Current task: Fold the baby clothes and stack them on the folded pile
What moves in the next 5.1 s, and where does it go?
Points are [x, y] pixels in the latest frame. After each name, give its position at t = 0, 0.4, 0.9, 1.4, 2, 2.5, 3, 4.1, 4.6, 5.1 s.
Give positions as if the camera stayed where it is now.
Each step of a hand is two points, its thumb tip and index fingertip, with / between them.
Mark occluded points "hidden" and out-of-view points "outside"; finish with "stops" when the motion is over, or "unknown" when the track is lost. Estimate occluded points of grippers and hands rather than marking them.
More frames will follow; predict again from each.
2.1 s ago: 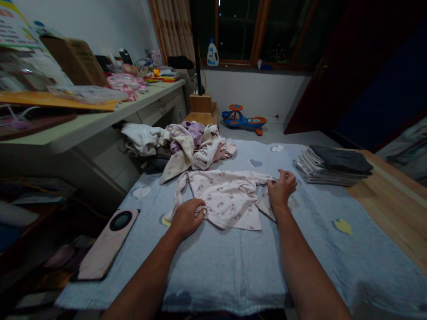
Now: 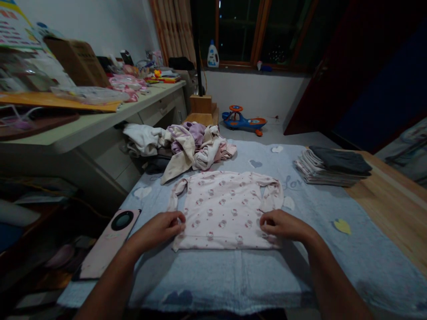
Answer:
left hand: [184, 224]/[184, 225] [191, 182]/[187, 174] [201, 188]/[199, 193] [204, 194]/[208, 193] [206, 189]/[206, 191] [200, 168]/[202, 167] [210, 179]/[211, 172] [207, 188]/[210, 185] [192, 242]/[194, 238] [185, 257]/[191, 254]
right hand: [265, 228]/[263, 231] [250, 181]/[249, 175] [250, 187]/[251, 190] [252, 189]/[250, 186] [255, 194]/[252, 192] [250, 169]/[248, 169] [245, 180]/[244, 170] [254, 176]/[250, 171] [261, 243]/[261, 241] [274, 260]/[268, 258]

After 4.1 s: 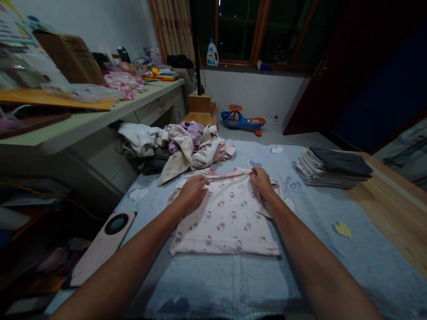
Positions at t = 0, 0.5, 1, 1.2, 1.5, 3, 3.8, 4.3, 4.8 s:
pale pink printed baby shirt: [225, 211] [222, 208] [223, 210] [222, 214] [221, 215] [222, 223] [222, 222] [221, 219] [211, 217]
left hand: [205, 189]/[209, 187] [190, 246]/[192, 242] [182, 262]/[188, 258] [166, 272]/[183, 267] [164, 273]/[176, 275] [162, 186]/[168, 180] [208, 174]/[206, 175] [205, 171]/[205, 167] [178, 165]/[169, 157]
right hand: [253, 178]/[249, 172] [260, 247]/[260, 245] [273, 264]/[267, 263] [278, 268]/[268, 269] [285, 273]/[270, 272] [295, 189]/[290, 185] [240, 175]/[237, 173] [242, 172]/[240, 165] [229, 170]/[226, 170]

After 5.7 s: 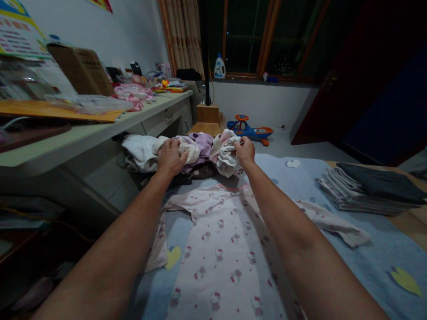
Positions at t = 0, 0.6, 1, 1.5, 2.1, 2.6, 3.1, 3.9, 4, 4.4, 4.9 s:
pale pink printed baby shirt: [220, 247] [220, 247] [220, 247] [232, 251] [235, 248] [236, 251] [233, 252] [236, 250] stops
white crumpled baby garment: [227, 156] [233, 162] [239, 166] stops
left hand: [186, 151]/[180, 143] [189, 164]/[180, 149] [220, 218]/[221, 203] [213, 194]/[214, 186] [212, 185]/[213, 179] [230, 210]/[225, 195] [225, 213]/[222, 198] [165, 206]/[169, 202] [163, 201]/[167, 195] [186, 216]/[195, 204] [191, 235]/[191, 221]
right hand: [235, 141]/[236, 142] [235, 159]/[236, 150] [234, 169]/[234, 159] [255, 188]/[253, 183] [265, 187]/[263, 182] [251, 200]/[252, 188] [237, 207]/[238, 193] [290, 204]/[287, 200] [294, 203]/[291, 199] [282, 217]/[275, 213] [284, 240]/[280, 228]

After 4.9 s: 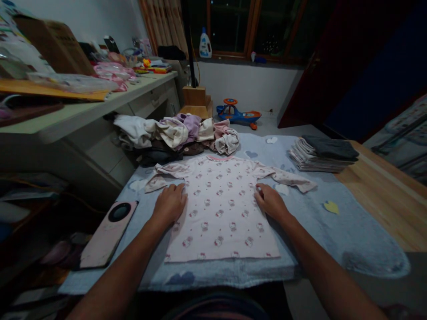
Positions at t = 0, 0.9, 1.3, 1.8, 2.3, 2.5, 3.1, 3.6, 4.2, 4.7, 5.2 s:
left hand: [184, 194]/[184, 186] [181, 232]/[184, 226] [208, 236]/[214, 226] [185, 219]/[188, 208] [176, 212]/[176, 204] [175, 213]/[175, 204] [209, 204]/[210, 193] [211, 197]/[213, 191] [215, 167]/[213, 164] [214, 169]/[209, 161] [206, 166]/[202, 160]
right hand: [257, 194]/[255, 186] [266, 238]/[260, 228] [250, 233]/[245, 219] [263, 211]/[257, 200] [270, 207]/[267, 196] [271, 207]/[268, 197] [238, 194]/[237, 182] [242, 183]/[243, 182] [230, 170]/[230, 163] [232, 169]/[240, 161] [234, 170]/[237, 162]

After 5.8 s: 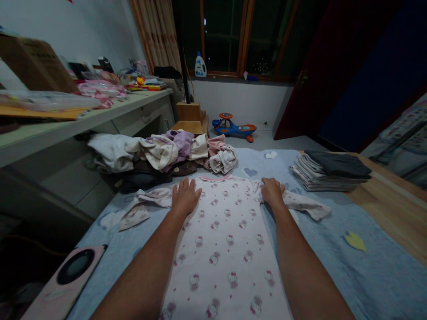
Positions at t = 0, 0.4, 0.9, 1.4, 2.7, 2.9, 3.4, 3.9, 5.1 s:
left hand: [199, 190]/[193, 181] [200, 190]/[193, 181] [206, 190]/[207, 179] [219, 198]/[222, 190] [244, 194]/[247, 187] [245, 193]/[246, 185] [254, 200]/[247, 184] [252, 195]/[246, 184] [255, 198]/[253, 185]
right hand: [264, 186]/[261, 181] [264, 185]/[263, 182] [258, 181]/[256, 178] [255, 183]/[255, 183] [255, 179]/[253, 179] [254, 179]/[254, 179] [260, 180]/[260, 183] [262, 184]/[259, 184] [260, 200]/[258, 204]

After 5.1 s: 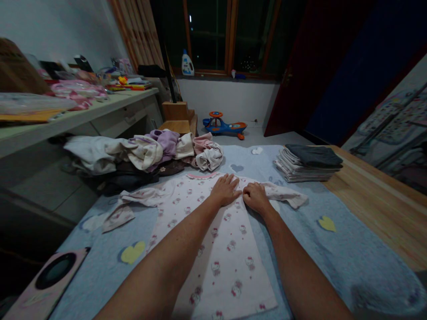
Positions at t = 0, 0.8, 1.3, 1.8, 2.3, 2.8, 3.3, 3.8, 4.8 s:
left hand: [240, 192]/[239, 180] [242, 194]/[236, 178] [243, 195]/[240, 181] [244, 197]/[235, 178] [240, 199]/[231, 182] [226, 224]/[223, 203] [175, 208]/[175, 200] [161, 191]/[159, 188] [162, 190]/[159, 192]
right hand: [245, 194]/[243, 197] [244, 180]/[247, 179] [252, 179]/[250, 177] [242, 179]/[236, 179] [237, 185]/[236, 176] [227, 188]/[226, 178] [230, 187]/[230, 177] [187, 200]/[186, 188] [176, 206]/[177, 193]

